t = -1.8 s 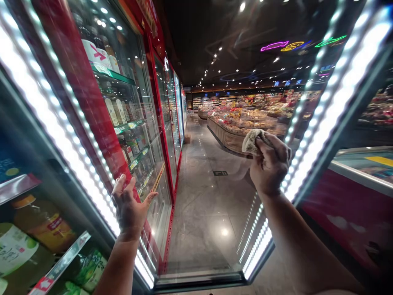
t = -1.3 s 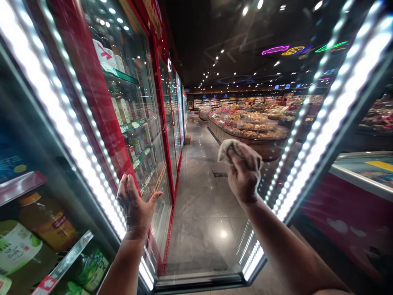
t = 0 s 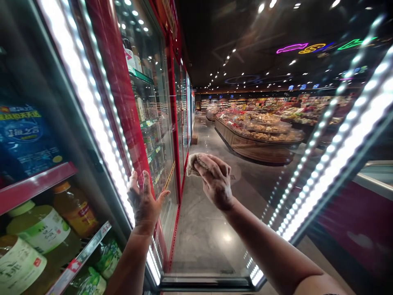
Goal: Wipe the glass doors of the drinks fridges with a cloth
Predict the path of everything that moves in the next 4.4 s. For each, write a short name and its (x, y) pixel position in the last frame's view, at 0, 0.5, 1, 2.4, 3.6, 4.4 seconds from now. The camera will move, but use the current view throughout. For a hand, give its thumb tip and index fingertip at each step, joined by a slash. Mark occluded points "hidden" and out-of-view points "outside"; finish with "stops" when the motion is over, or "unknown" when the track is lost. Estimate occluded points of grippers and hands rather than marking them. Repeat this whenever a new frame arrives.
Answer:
beige cleaning cloth: (199, 165) (184, 167) (173, 163) (133, 144) (185, 146) (213, 142)
glass fridge door with LED strips: (212, 143) (213, 145) (213, 148) (207, 145) (214, 140) (219, 133)
left hand: (166, 188)/(146, 171) (168, 186)/(135, 172) (168, 187)/(127, 176) (168, 184)/(130, 171) (152, 170)/(134, 156) (147, 110)/(133, 86)
right hand: (203, 168)/(194, 159) (187, 171)/(174, 162) (174, 169)/(162, 160) (137, 155)/(121, 145) (188, 152)/(179, 142) (211, 149)/(202, 139)

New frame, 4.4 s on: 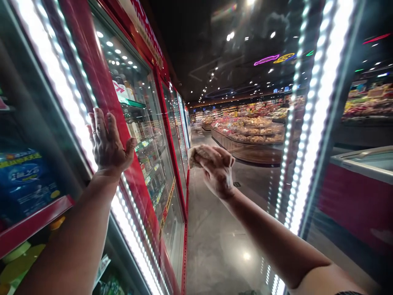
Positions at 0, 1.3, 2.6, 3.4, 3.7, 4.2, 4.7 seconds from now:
beige cleaning cloth: (200, 157) (219, 159) (260, 147) (280, 139) (282, 142) (281, 129) (270, 129)
glass fridge door with LED strips: (206, 147) (206, 147) (210, 145) (207, 143) (208, 141) (213, 139) (214, 140)
left hand: (137, 138)/(124, 119) (177, 141)/(152, 114) (173, 141)/(155, 114) (172, 144)/(166, 123) (173, 144)/(171, 126) (202, 139)/(186, 113) (200, 138)/(186, 115)
right hand: (200, 163)/(189, 155) (221, 163)/(211, 157) (258, 154)/(252, 147) (283, 143)/(277, 137) (284, 145)/(279, 139) (283, 134)/(276, 129) (273, 134)/(264, 128)

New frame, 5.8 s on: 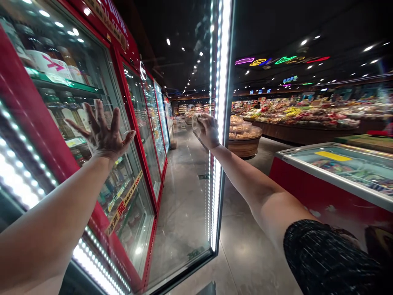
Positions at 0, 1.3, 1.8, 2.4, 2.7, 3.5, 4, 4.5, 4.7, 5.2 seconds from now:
beige cleaning cloth: (198, 122) (170, 132) (158, 130) (140, 154) (135, 140) (101, 145) (60, 168) (46, 183) (53, 148) (94, 155)
glass fridge door with LED strips: (149, 136) (135, 141) (131, 141) (125, 144) (128, 145) (127, 148) (129, 151) (138, 150) stops
left hand: (136, 135)/(121, 106) (121, 145)/(116, 125) (107, 146)/(112, 130) (75, 144)/(75, 125) (74, 145)/(77, 126) (51, 140)/(67, 118) (39, 136)/(61, 110) (40, 133)/(66, 119) (46, 136)/(67, 122) (43, 136)/(54, 109)
right hand: (202, 127)/(195, 121) (175, 138)/(166, 134) (164, 137)/(154, 132) (147, 155)/(138, 152) (142, 148)/(132, 142) (112, 154)/(95, 145) (74, 171)/(49, 162) (53, 187)/(35, 184) (64, 158)/(37, 148) (106, 158)/(86, 153)

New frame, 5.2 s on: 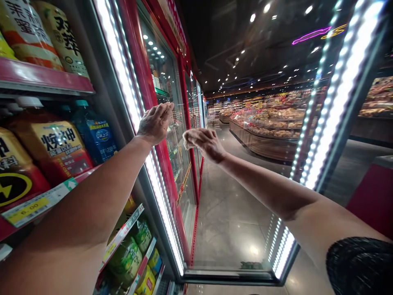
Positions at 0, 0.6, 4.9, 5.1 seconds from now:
beige cleaning cloth: (189, 138) (217, 129) (257, 111) (251, 103)
left hand: (166, 123)/(174, 104) (187, 123)/(180, 103) unknown
right hand: (196, 141)/(185, 136) (223, 133)/(212, 128) (259, 117)/(249, 111) (254, 110)/(245, 102)

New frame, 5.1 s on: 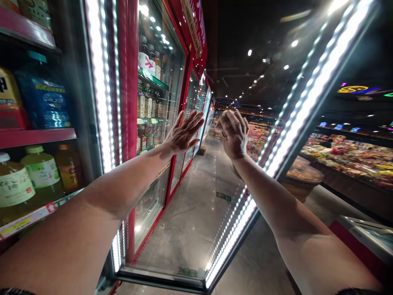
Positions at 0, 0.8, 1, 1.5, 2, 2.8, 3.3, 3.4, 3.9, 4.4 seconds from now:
beige cleaning cloth: (223, 121) (197, 115) (180, 130) (171, 119) (157, 111) (131, 113) (122, 111) (117, 115) (131, 109) (153, 94)
glass fridge door with LED strips: (189, 139) (187, 139) (187, 140) (187, 139) (183, 139) (179, 140) (175, 139) (176, 138) (177, 135) (184, 134)
left hand: (200, 140)/(204, 122) (169, 123)/(178, 108) (166, 120)/(178, 108) (146, 95)/(154, 89) (139, 87)/(153, 88) (137, 90)/(152, 85) (140, 76)/(150, 74) (141, 75)/(150, 73) (139, 78)/(151, 74) (140, 88)/(149, 68)
right hand: (225, 130)/(218, 118) (201, 122)/(191, 109) (186, 133)/(173, 126) (175, 124)/(164, 114) (161, 118)/(150, 105) (136, 117)/(122, 106) (120, 113)/(110, 107) (120, 116)/(107, 111) (136, 110)/(119, 97) (157, 102)/(142, 87)

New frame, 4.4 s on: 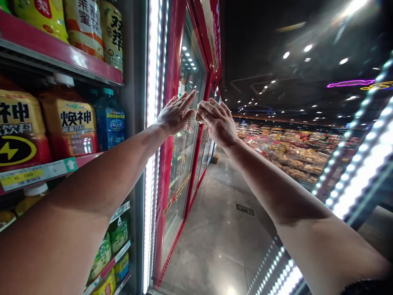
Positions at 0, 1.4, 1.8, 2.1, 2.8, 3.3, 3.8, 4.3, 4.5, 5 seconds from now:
beige cleaning cloth: (201, 114) (264, 124) (281, 123) (320, 111) (354, 124) (359, 106) (347, 91) (320, 81) (282, 100) (255, 104)
glass fridge door with LED strips: (236, 151) (248, 152) (247, 149) (242, 148) (241, 150) (245, 148) stops
left hand: (196, 110)/(198, 91) (213, 120)/(197, 95) (220, 123)/(203, 98) (217, 123)/(200, 99) (216, 124)/(201, 102) (214, 124)/(200, 103) (211, 127)/(199, 108) (209, 128)/(201, 109) stops
right hand: (204, 120)/(192, 108) (268, 128)/(256, 117) (285, 130)/(273, 118) (320, 121)/(308, 107) (350, 136)/(353, 115) (365, 112)/(355, 95) (348, 100)/(338, 85) (319, 91)/(310, 75) (289, 103)/(282, 88) (260, 108)/(250, 95)

